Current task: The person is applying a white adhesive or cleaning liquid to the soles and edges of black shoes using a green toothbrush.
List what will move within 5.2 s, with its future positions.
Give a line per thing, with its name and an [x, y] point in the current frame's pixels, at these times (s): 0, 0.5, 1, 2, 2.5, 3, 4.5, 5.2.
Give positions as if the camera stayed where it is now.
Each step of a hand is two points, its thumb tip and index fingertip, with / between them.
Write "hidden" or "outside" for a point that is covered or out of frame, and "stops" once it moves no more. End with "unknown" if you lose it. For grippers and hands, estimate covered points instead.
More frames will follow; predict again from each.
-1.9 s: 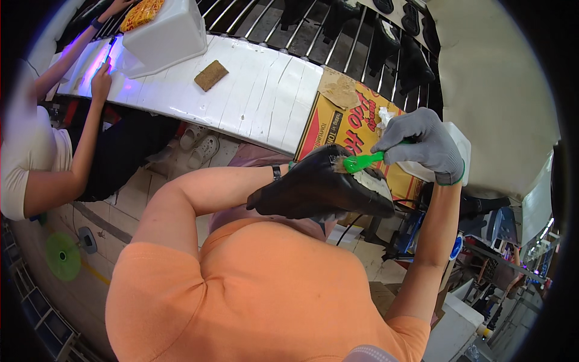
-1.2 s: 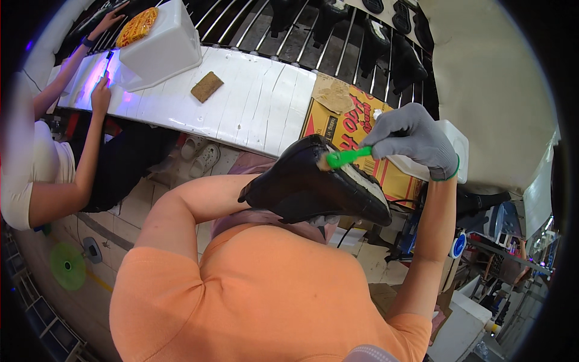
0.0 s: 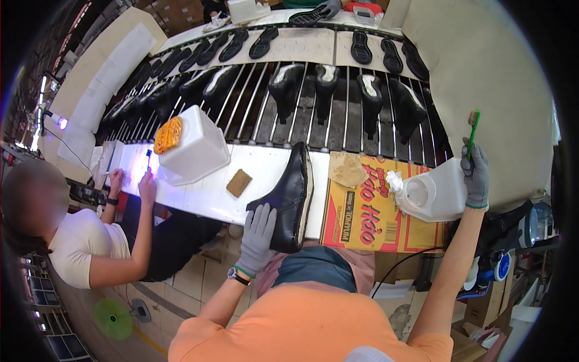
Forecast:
green toothbrush: [472, 134] [472, 134] [475, 139] [471, 140] [468, 136] [437, 183] [422, 204] [344, 241]
black ankle boot: [288, 201] [261, 170] [238, 81] [234, 88] stops
black ankle boot: [326, 89] [326, 89] [326, 89] [310, 85] [297, 164] [311, 179] [295, 207] [327, 222]
left hand: [280, 237]/[274, 208] [238, 183]/[245, 185] [240, 95]/[223, 92] [317, 97]/[305, 89] [287, 206]/[278, 176] [324, 168]/[308, 163] [319, 224]/[306, 204] [334, 224]/[318, 210]
right hand: [474, 144]/[463, 138] [473, 146]/[463, 140] [476, 149]/[466, 144] [472, 149]/[461, 146] [468, 147]/[459, 143] [442, 205]/[438, 198] [424, 219]/[418, 222] [361, 251]/[359, 237]

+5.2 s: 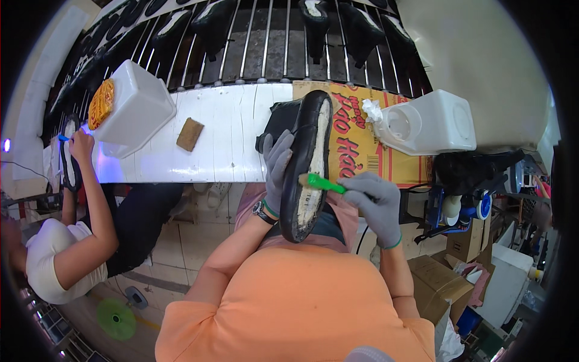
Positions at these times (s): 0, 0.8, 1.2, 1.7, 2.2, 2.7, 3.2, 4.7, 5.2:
green toothbrush: [326, 185] [343, 100] [338, 148] [323, 200] [333, 181] [320, 200] [360, 90] [398, 129] [406, 140]
black ankle boot: [302, 165] [306, 164] [306, 166] [301, 167] [296, 198] [301, 179] [327, 129] [294, 164] [291, 163]
left hand: [309, 164]/[288, 151] [309, 165]/[298, 154] [308, 161]/[296, 147] [311, 157]/[293, 133] [311, 185]/[301, 150] [303, 218]/[320, 143] [288, 157]/[335, 121] [271, 136]/[306, 139] [262, 138]/[299, 140]
right hand: [347, 195]/[343, 179] [357, 116]/[358, 112] [355, 166]/[352, 161] [347, 207]/[342, 190] [358, 194]/[353, 178] [354, 206]/[352, 184] [399, 112]/[404, 91] [405, 149]/[404, 148] [410, 154]/[404, 153]

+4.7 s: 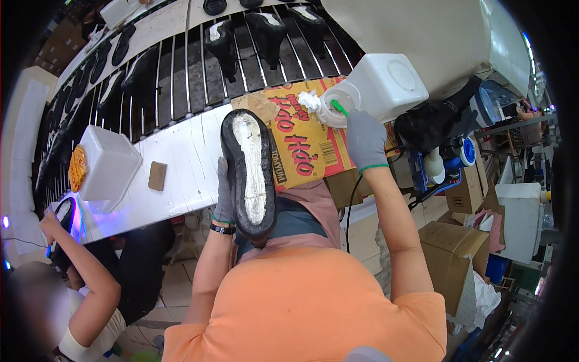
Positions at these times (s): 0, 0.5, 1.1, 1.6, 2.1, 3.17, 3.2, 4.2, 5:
green toothbrush: [340, 109] [353, 116] [283, 150] [256, 108] [271, 134] [278, 155] [279, 150] [302, 193] [275, 183]
black ankle boot: [250, 176] [248, 176] [272, 178] [268, 179] [268, 179] [267, 178] [266, 178] [267, 183] [266, 221]
left hand: [220, 157]/[256, 149] [214, 161]/[251, 153] [243, 154]/[260, 155] [244, 154]/[261, 153] [240, 155]/[260, 156] [236, 156]/[253, 150] [236, 156]/[253, 150] [234, 135]/[262, 141] [303, 236]/[316, 215]
right hand: [353, 125]/[353, 124] [361, 128]/[356, 129] [303, 154]/[300, 146] [274, 109]/[276, 105] [289, 128]/[287, 125] [309, 164]/[308, 159] [306, 155]/[307, 149] [324, 180]/[312, 170] [291, 165]/[278, 157]

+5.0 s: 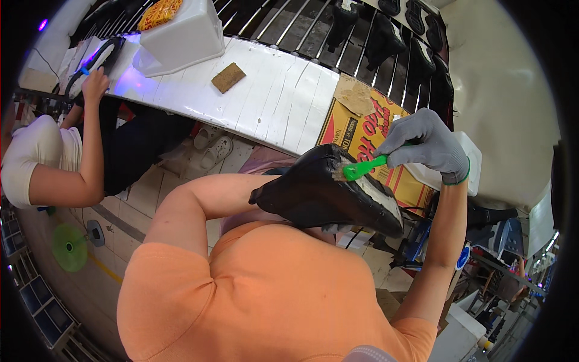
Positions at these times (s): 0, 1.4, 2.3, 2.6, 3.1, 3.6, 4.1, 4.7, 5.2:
green toothbrush: [364, 167] [484, 101] [473, 108] [473, 108] [473, 110] [464, 108] [462, 104] [470, 103] [427, 154]
black ankle boot: [326, 192] [306, 113] [253, 69] [256, 14] outside stops
black ankle boot: [384, 42] [384, 42] [384, 42] [384, 42] [384, 42] [366, 38] [370, 42] [300, 60] [288, 93]
left hand: [352, 227]/[366, 217] [312, 129]/[293, 74] [241, 83]/[236, 78] [248, 24]/[236, 16] [274, 10]/outside [359, 9]/[360, 14] [371, 25]/[373, 33] [307, 78]/[284, 58] [312, 111]/[303, 91]
right hand: [389, 166]/[382, 151] [484, 122]/[483, 120] [475, 123]/[473, 125] [475, 124]/[472, 126] [475, 126]/[474, 127] [468, 124]/[468, 126] [467, 120]/[467, 121] [471, 118]/[473, 116] [429, 173]/[431, 174]

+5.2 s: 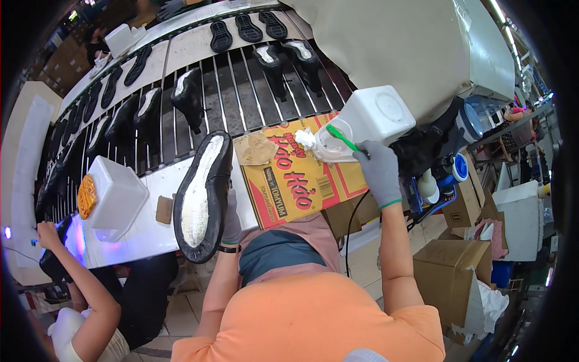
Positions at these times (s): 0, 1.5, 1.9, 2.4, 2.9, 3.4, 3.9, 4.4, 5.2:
green toothbrush: [343, 138] [275, 212] [272, 184] [273, 132] [276, 180] [272, 230] [268, 222] [248, 160] [258, 141]
black ankle boot: [204, 196] [252, 198] [255, 200] [257, 198] [254, 199] [254, 207] [258, 214] [255, 171] [246, 162]
left hand: [232, 190]/[216, 180] [270, 206]/[240, 195] [269, 203]/[239, 199] [265, 201]/[245, 199] [262, 196]/[239, 194] [260, 199]/[236, 184] [273, 239]/[257, 182] [245, 205]/[263, 167] [234, 201]/[249, 161]
right hand: [356, 152]/[360, 150] [296, 217]/[288, 205] [290, 195]/[287, 186] [287, 142]/[289, 140] [296, 189]/[293, 184] [296, 233]/[287, 219] [296, 216]/[281, 202] [289, 152]/[277, 139] [287, 136]/[286, 128]

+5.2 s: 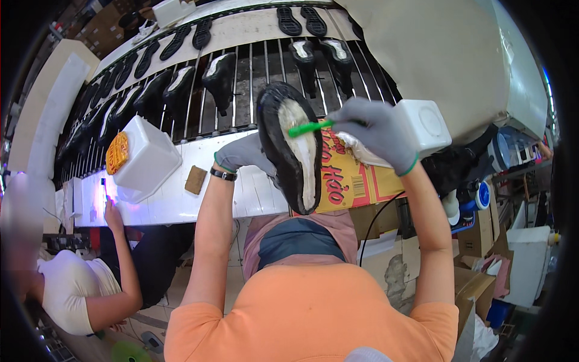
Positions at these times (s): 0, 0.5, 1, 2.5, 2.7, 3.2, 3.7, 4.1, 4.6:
green toothbrush: [310, 128] [382, 153] [376, 147] [305, 143] [319, 165] [339, 233] [341, 239] [337, 225] [340, 216]
black ankle boot: [290, 147] [267, 164] [291, 194] [310, 202] [308, 202] [307, 203] [305, 203] [303, 201] [309, 208]
left hand: [271, 182]/[291, 147] [239, 148]/[271, 139] [262, 174]/[293, 171] [293, 180]/[302, 179] [290, 179]/[302, 179] [285, 178]/[301, 180] [283, 180]/[296, 178] [281, 168]/[299, 173] [296, 159]/[318, 164]
right hand: [338, 128]/[338, 121] [395, 167]/[397, 167] [387, 161]/[386, 161] [326, 139]/[325, 135] [342, 162]/[339, 157] [359, 223]/[356, 217] [360, 229]/[355, 221] [359, 216]/[355, 209] [358, 204]/[352, 194]

